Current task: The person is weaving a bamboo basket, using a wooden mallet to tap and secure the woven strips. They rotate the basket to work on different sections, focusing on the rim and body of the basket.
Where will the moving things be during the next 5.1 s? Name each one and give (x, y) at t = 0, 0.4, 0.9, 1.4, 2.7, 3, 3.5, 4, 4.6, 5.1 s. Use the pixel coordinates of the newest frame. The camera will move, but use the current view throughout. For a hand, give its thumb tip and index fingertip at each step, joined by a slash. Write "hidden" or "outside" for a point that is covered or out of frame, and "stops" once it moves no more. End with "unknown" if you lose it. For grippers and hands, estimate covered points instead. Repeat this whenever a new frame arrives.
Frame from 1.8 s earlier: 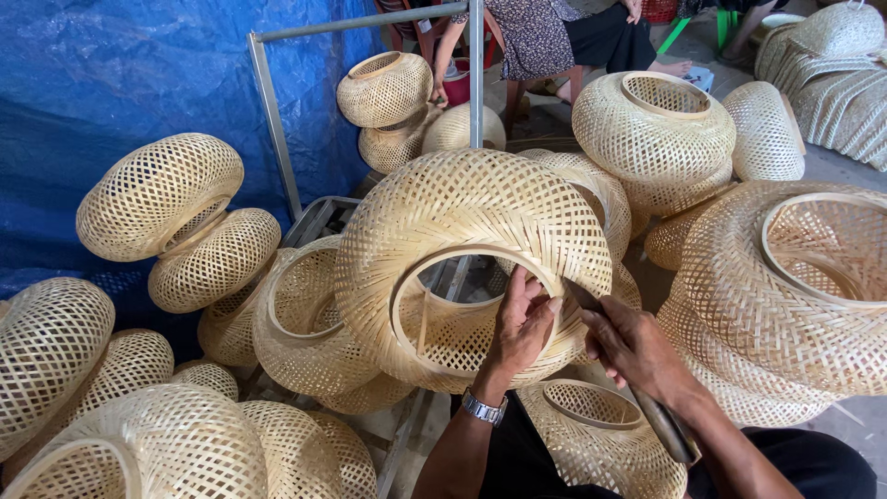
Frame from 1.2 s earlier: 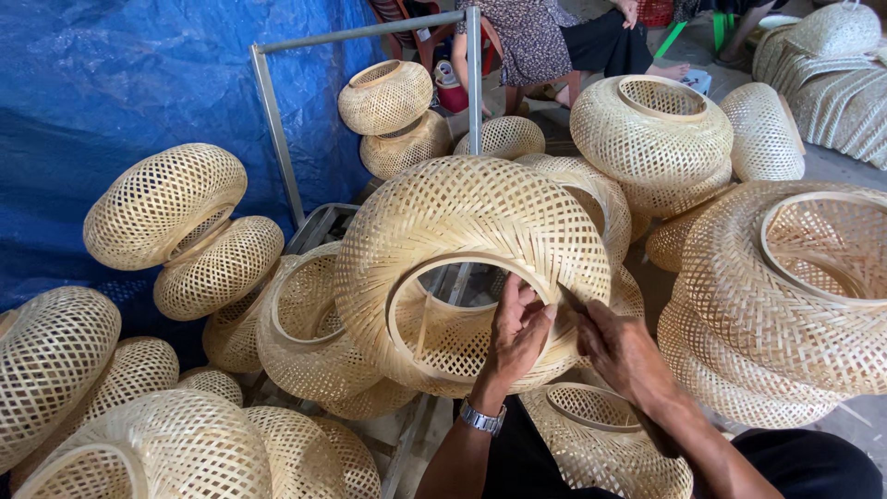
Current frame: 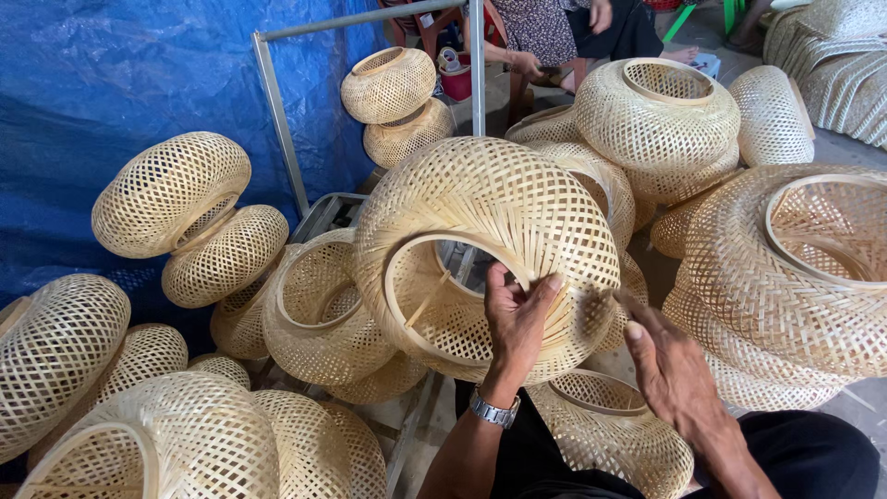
round woven bamboo basket: (486, 258) (487, 257) (490, 257) (487, 258) (483, 253) (492, 258) (545, 272) (504, 253) (481, 248) (471, 250)
knife with wooden handle: (657, 358) (633, 347) (616, 341) (644, 329) (618, 356) (651, 341) (700, 368) (670, 420) (650, 378) (610, 338)
left hand: (554, 280)/(528, 257) (553, 280)/(526, 259) (558, 283)/(532, 259) (545, 278)/(524, 258) (548, 303)/(535, 287) (561, 310)/(550, 296) (567, 286)/(561, 265) (550, 252)/(544, 237) (505, 247)/(504, 229) (508, 251)/(505, 238)
right hand: (633, 326)/(623, 296) (593, 324)/(594, 301) (586, 321)/(594, 290) (601, 297)/(614, 279) (583, 329)/(582, 272) (618, 305)/(621, 282) (660, 340)/(687, 284) (670, 376)/(648, 378) (643, 324)/(626, 309) (581, 308)/(571, 278)

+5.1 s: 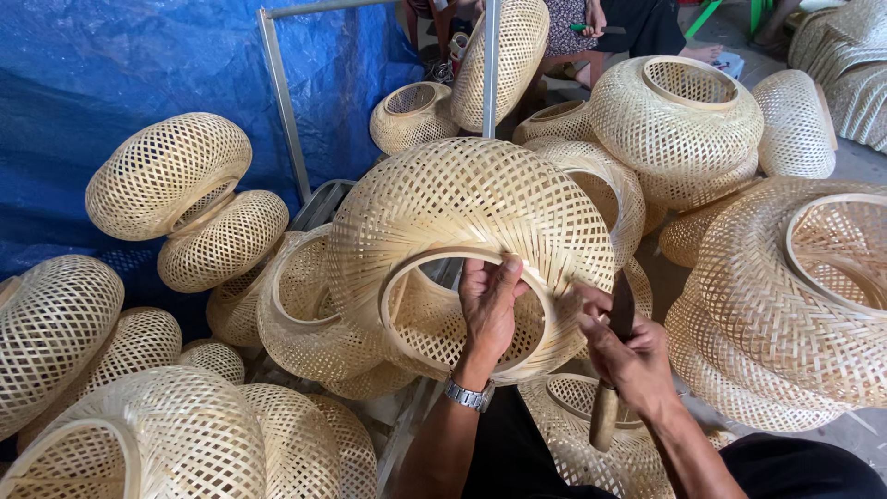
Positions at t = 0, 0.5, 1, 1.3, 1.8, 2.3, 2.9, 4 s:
round woven bamboo basket: (473, 259) (446, 266) (451, 268) (454, 266) (456, 267) (455, 268) (475, 263) (489, 255)
knife with wooden handle: (613, 360) (631, 354) (609, 349) (627, 355) (606, 386) (612, 356) (605, 358) (667, 348)
left hand: (511, 263)/(509, 248) (477, 271)/(471, 247) (498, 279)/(494, 267) (497, 274)/(494, 261) (497, 270)/(494, 249) (488, 271)/(491, 251) (544, 289)/(521, 269) (565, 299)/(511, 255)
right hand: (584, 327)/(576, 294) (595, 319)/(622, 279) (563, 318)/(592, 262) (626, 297)/(607, 302) (575, 332)/(564, 320) (571, 314)/(563, 307) (598, 299)/(569, 316) (627, 334)/(633, 280)

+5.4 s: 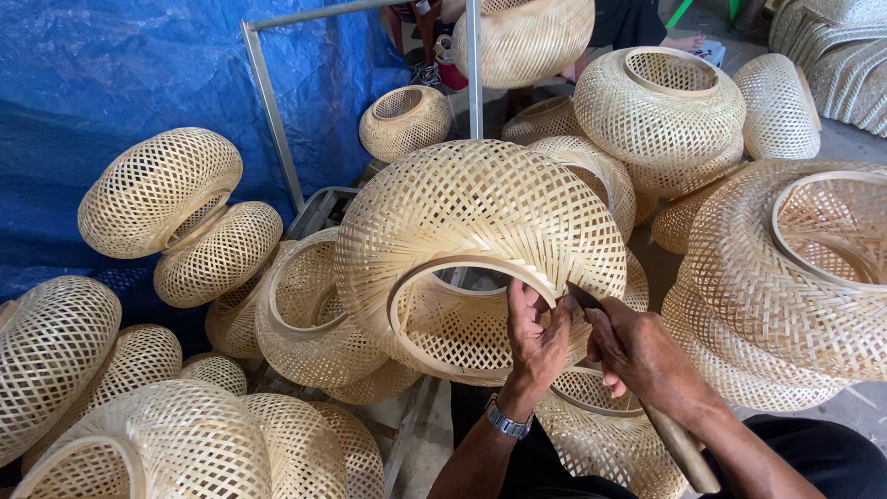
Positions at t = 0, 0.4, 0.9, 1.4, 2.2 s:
knife with wooden handle: (643, 388) (657, 390) (645, 367) (629, 366) (661, 303)
right hand: (590, 318)/(586, 333) (589, 316)/(592, 346) (596, 319)/(578, 297) (590, 322)/(586, 313) (600, 303)/(585, 278)

